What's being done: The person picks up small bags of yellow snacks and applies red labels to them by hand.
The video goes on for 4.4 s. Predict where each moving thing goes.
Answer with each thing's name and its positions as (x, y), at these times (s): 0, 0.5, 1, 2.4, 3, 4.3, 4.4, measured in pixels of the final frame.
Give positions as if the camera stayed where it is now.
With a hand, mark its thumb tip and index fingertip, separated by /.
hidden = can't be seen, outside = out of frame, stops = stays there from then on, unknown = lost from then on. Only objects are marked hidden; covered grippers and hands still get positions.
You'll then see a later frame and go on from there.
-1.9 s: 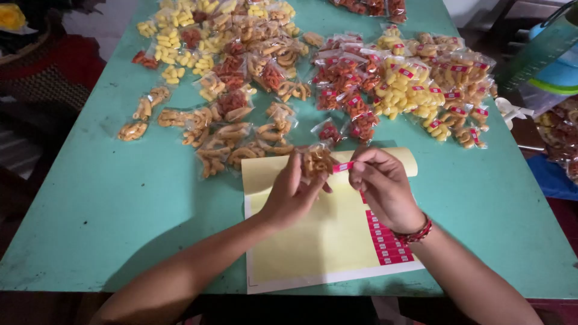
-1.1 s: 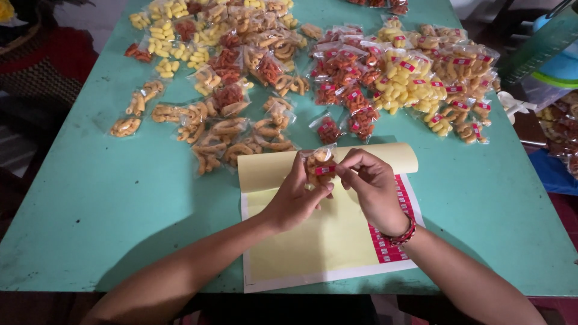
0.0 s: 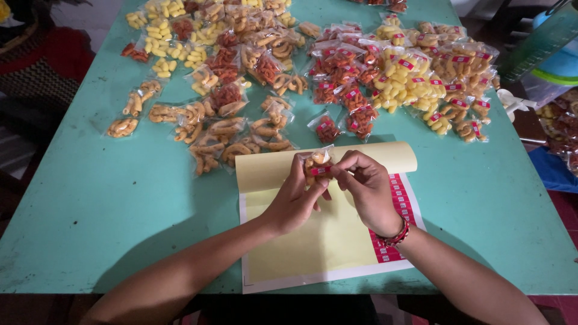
small bag of tan curled snacks: (318, 167) (317, 167) (317, 167) (323, 168) (325, 172) (326, 184) (327, 184)
small red label: (321, 171) (320, 170) (319, 172) (319, 173) (324, 180) stops
left hand: (328, 181)/(324, 163) (325, 178)/(325, 164) (320, 175)/(323, 166) (317, 175)/(324, 166) (321, 177)/(323, 167) (322, 173)/(326, 187) (321, 172)/(326, 187)
right hand: (332, 169)/(336, 175) (332, 169)/(335, 176) (331, 169)/(334, 175) (348, 160)/(350, 167) (325, 180)/(334, 179) (331, 181)/(322, 190) (331, 180)/(321, 189)

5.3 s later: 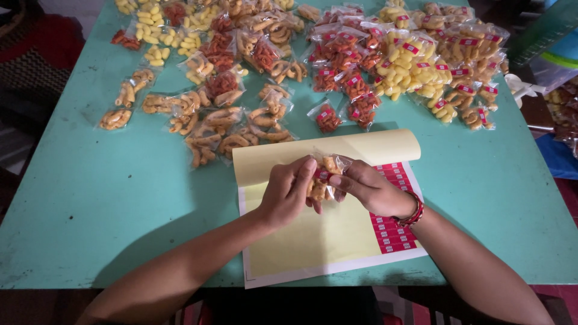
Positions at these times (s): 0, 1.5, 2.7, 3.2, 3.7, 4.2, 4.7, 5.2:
left hand: (312, 161)/(321, 183) (312, 178)/(325, 170) (324, 178)/(325, 174) (319, 169)/(328, 177) (309, 163)/(328, 178) (320, 166)/(324, 179) (317, 164)/(327, 181) (313, 164)/(324, 185)

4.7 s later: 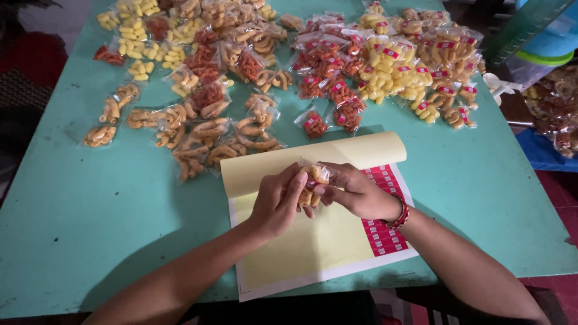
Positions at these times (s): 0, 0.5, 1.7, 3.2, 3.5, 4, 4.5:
small bag of tan curled snacks: (312, 185) (311, 185) (313, 182) (327, 160) (455, 78) (504, 94) (463, 100)
small red label: (311, 184) (310, 184) (314, 183) (329, 162) (453, 78) hidden hidden
left hand: (305, 171)/(315, 186) (301, 171)/(313, 191) (307, 172)/(313, 186) (301, 174)/(313, 170) (332, 204)/(329, 191) (335, 221)/(333, 205) (334, 232)/(340, 207)
right hand: (315, 188)/(308, 193) (313, 189)/(307, 195) (322, 186)/(302, 184) (342, 163)/(325, 164) (450, 81)/(461, 67) (513, 88)/(521, 95) (489, 93)/(504, 92)

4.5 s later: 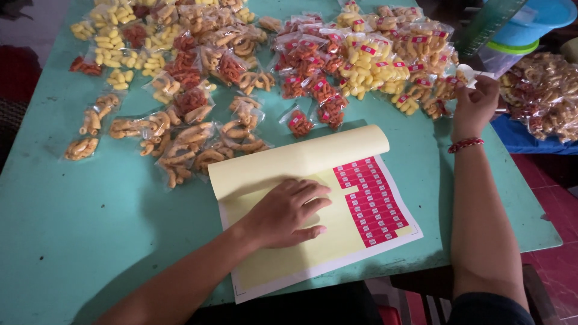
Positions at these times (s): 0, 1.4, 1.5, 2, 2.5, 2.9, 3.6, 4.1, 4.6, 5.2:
curled yellow sheet of red labels: (310, 211) (304, 198) (304, 199) (305, 200) (310, 208) (304, 202) stops
left hand: (325, 228)/(328, 202) (318, 206)/(304, 169) (318, 207)/(305, 171) (320, 209)/(309, 177) (332, 253)/(337, 203) (324, 256)/(334, 201) (325, 252)/(334, 199) stops
right hand: (463, 83)/(476, 81) (451, 85)/(465, 83) (452, 85)/(465, 83) (453, 85)/(467, 83) (488, 71)/(491, 67) (371, 206)/(358, 206) (369, 229)/(372, 224) (369, 228)/(373, 223) stops

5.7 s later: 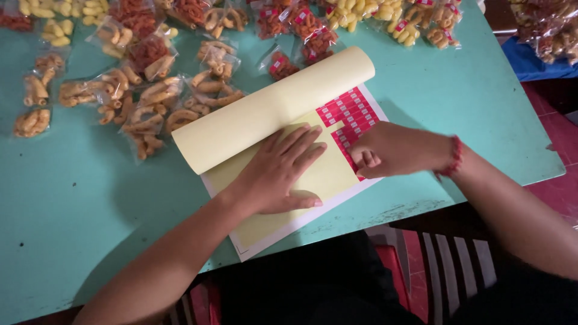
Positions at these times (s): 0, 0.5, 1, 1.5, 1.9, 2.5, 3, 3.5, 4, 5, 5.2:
curled yellow sheet of red labels: (289, 153) (288, 154) (280, 169) (279, 172) (279, 168) (276, 170) (277, 167) (276, 167) (278, 169) (285, 174) (285, 174)
small red label: hidden hidden hidden hidden hidden hidden (362, 184) (360, 179) (360, 178) (289, 135) (288, 136)
left hand: (319, 205)/(325, 148) (324, 209)/(327, 151) (330, 223)/(340, 162) (332, 232)/(343, 164) (329, 223)/(342, 165) (327, 225)/(341, 167) (325, 223)/(339, 164) (325, 223)/(339, 165) (338, 216)/(337, 164) (298, 135)/(281, 137) (296, 132)/(282, 136)
right hand: (362, 176)/(356, 171) (361, 189)/(348, 162) (360, 205)/(351, 177) (355, 205)/(346, 182) (352, 196)/(352, 183) (358, 198)/(360, 189) (360, 184)/(362, 183) (364, 173)/(363, 173) (364, 175)/(368, 176) (291, 137)/(296, 134) (293, 139)/(295, 136)

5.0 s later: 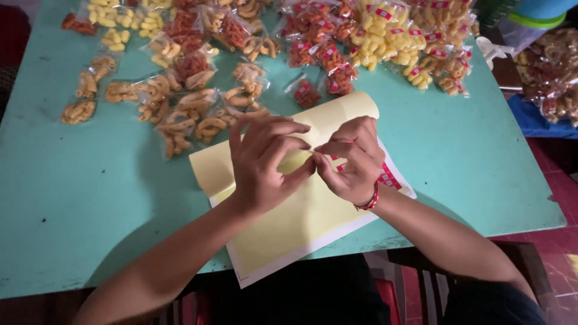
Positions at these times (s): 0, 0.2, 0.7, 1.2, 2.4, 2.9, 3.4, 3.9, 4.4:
small red label: (313, 151) (311, 151) (315, 151) (317, 148) (316, 138) (346, 95) (351, 92) (351, 95) (346, 97)
left hand: (321, 152)/(306, 151) (319, 149)/(307, 151) (323, 150)/(307, 154) (322, 150)/(310, 146) (316, 151)/(311, 139) (198, 41)/(189, 45) (209, 49)/(198, 61) (215, 62)/(210, 55) (228, 29)/(223, 16)
right hand: (315, 153)/(318, 150) (316, 154)/(317, 152) (318, 149)/(321, 150) (323, 150)/(320, 149) (320, 137)/(315, 144) (356, 93)/(356, 104) (361, 94)/(362, 101) (362, 95)/(363, 103) (359, 97)/(357, 103)

